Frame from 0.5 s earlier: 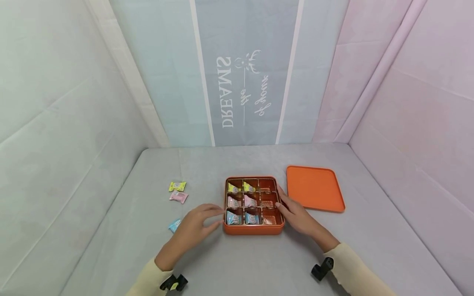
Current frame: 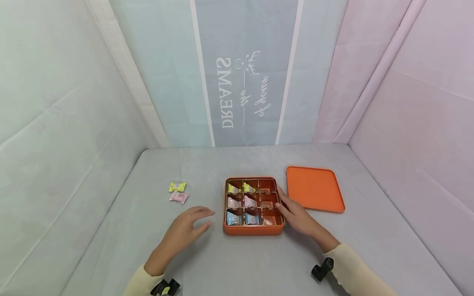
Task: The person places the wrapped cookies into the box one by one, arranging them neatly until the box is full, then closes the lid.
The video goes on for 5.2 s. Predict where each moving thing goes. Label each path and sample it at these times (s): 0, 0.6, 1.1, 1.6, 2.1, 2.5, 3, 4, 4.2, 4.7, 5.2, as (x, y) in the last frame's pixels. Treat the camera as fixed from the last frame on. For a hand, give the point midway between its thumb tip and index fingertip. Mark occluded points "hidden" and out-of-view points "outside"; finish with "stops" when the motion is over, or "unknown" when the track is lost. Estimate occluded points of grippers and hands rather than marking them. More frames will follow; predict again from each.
blue wrapped cookie: (177, 228) (177, 228) (177, 228) (180, 232) (182, 228) (183, 227) (187, 224) (198, 215) (201, 215) (208, 211) (217, 207)
left hand: (216, 221) (204, 224) (195, 228) (189, 235) (183, 237) (182, 235) (186, 231) (196, 222) (199, 222) (207, 218) (216, 214)

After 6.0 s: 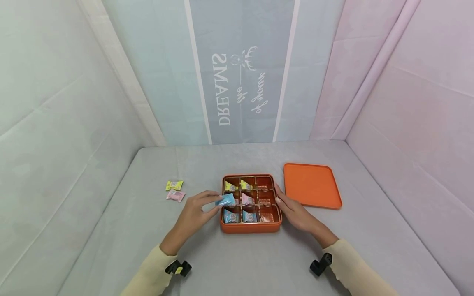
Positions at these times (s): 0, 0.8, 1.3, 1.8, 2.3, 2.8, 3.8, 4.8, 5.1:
blue wrapped cookie: (226, 200) (236, 197) (246, 197) (258, 199) (264, 205) (267, 210) (270, 216) stops
left hand: (225, 205) (236, 203) (246, 201) (258, 203) (266, 210) (268, 215) (274, 220) (259, 215) (246, 209)

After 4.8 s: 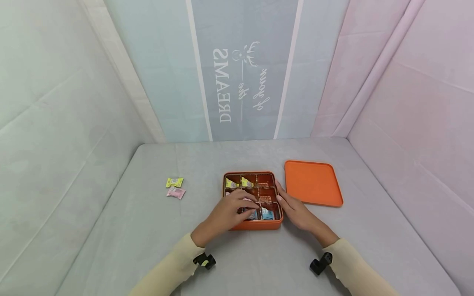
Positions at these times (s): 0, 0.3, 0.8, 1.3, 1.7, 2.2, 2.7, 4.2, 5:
left hand: (260, 213) (248, 206) (230, 203) (215, 199) (201, 197) (186, 197) (182, 199) stops

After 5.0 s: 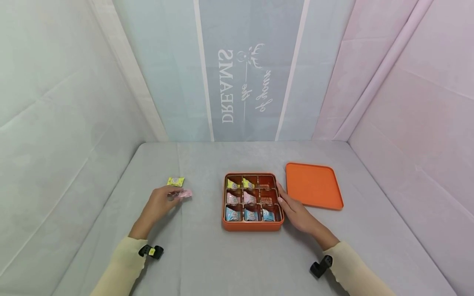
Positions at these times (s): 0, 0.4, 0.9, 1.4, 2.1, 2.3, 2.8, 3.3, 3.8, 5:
pink wrapped cookie: (184, 194) (189, 191) (195, 190) (204, 190) (219, 192) (224, 194) (233, 197) (242, 197) (247, 197) (257, 196)
left hand: (183, 197) (188, 195) (196, 194) (205, 193) (220, 195) (225, 197) (232, 200) (241, 201) (247, 200) (259, 199)

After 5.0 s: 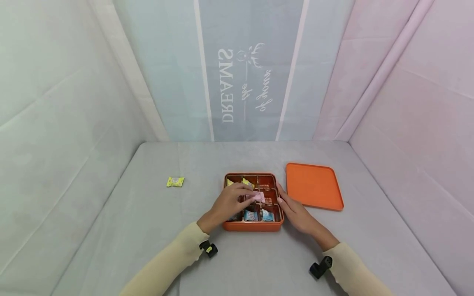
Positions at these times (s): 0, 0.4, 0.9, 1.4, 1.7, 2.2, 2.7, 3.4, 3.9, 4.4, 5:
pink wrapped cookie: (256, 197) (261, 198) (265, 198) stops
left hand: (259, 200) (263, 200) (268, 202) (271, 202) (272, 201) (273, 204) (275, 206) (264, 195) (252, 190) (240, 186) (224, 181)

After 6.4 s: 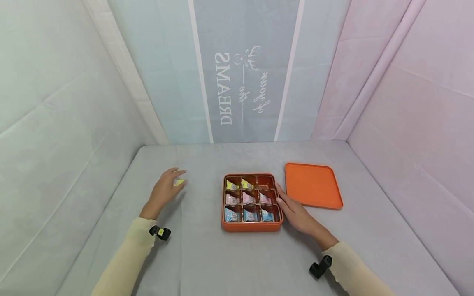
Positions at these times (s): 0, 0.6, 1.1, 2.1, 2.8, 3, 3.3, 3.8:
yellow wrapped cookie: (176, 183) (177, 184) (179, 184) (181, 185) (187, 184) (188, 183) (193, 179) (200, 176)
left hand: (187, 179) (181, 185) (181, 187) (181, 188) (184, 186) (186, 186) (190, 182) (197, 179)

